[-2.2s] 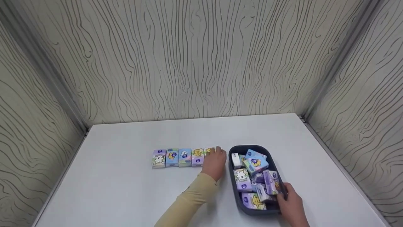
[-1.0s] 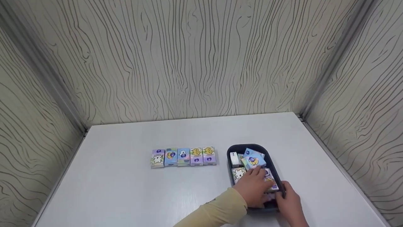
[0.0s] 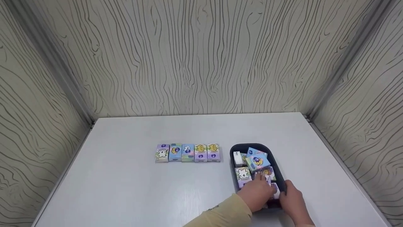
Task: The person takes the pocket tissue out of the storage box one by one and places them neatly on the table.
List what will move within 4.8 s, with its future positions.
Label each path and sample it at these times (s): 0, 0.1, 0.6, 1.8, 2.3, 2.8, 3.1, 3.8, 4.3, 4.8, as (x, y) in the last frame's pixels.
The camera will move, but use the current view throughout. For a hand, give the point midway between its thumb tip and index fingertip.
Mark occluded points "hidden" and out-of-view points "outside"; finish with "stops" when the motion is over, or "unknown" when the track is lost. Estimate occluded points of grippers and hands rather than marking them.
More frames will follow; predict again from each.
purple tissue pack with orange cartoon: (261, 179) (261, 179) (263, 180) (187, 177) (165, 176) (162, 169) stops
left hand: (275, 204) (275, 203) (276, 201) (198, 192) (174, 189) (173, 182) (174, 181) (202, 179) (248, 171) (262, 169)

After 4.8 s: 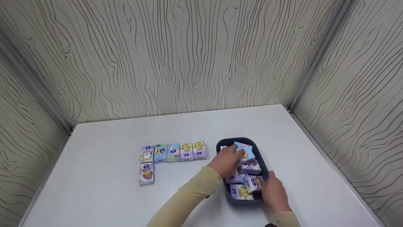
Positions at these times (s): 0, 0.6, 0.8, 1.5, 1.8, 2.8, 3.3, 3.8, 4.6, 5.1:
blue tissue pack with yellow cartoon: (244, 154) (245, 156) (246, 157) (228, 154) (205, 156) (175, 175) (162, 171) stops
left hand: (247, 162) (248, 166) (248, 166) (232, 165) (210, 165) (186, 189) (177, 183) (174, 181) (209, 168) (233, 158)

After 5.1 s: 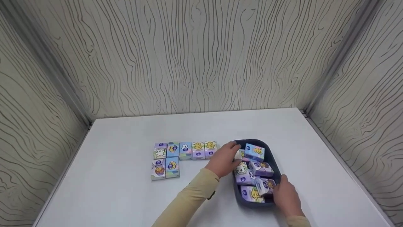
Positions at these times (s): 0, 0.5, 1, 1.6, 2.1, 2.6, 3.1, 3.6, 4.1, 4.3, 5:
lilac tissue pack with yellow cartoon: (238, 154) (238, 153) (237, 157) (234, 160) (227, 163) (211, 174) (209, 174) (195, 169) (187, 167) stops
left hand: (245, 159) (246, 160) (245, 164) (240, 168) (230, 173) (217, 180) (217, 185) (204, 180) (197, 179) (196, 177) (204, 174)

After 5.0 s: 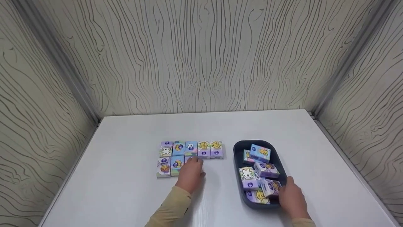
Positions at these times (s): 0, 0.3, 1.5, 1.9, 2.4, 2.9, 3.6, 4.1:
purple and white tissue pack with orange cartoon: (271, 187) (271, 187) (274, 188) (273, 187) (267, 182) (222, 169) (212, 176) (212, 172)
left hand: (209, 173) (230, 172) (277, 198) (277, 198) (269, 192) (228, 181) (216, 191) (220, 186)

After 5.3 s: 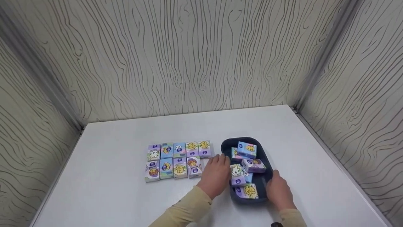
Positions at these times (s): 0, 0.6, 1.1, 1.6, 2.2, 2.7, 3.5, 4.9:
purple tissue pack with white cat: (237, 175) (236, 171) (235, 168) (236, 168) (236, 169) (237, 170) (216, 159) (207, 163)
left hand: (234, 171) (250, 182) (250, 182) (252, 181) (252, 183) (248, 180) (226, 166) (219, 172)

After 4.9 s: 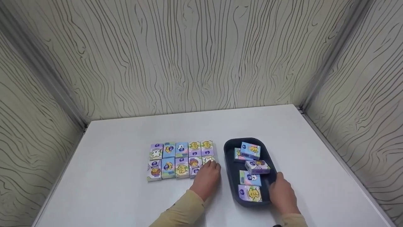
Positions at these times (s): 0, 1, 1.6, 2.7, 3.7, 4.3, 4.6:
purple tissue pack with yellow cartoon: (250, 194) (253, 195) (254, 193) (247, 179) (153, 189) (152, 186) (152, 185)
left hand: (222, 173) (258, 197) (261, 196) (252, 184) (160, 192) (157, 190) (158, 188)

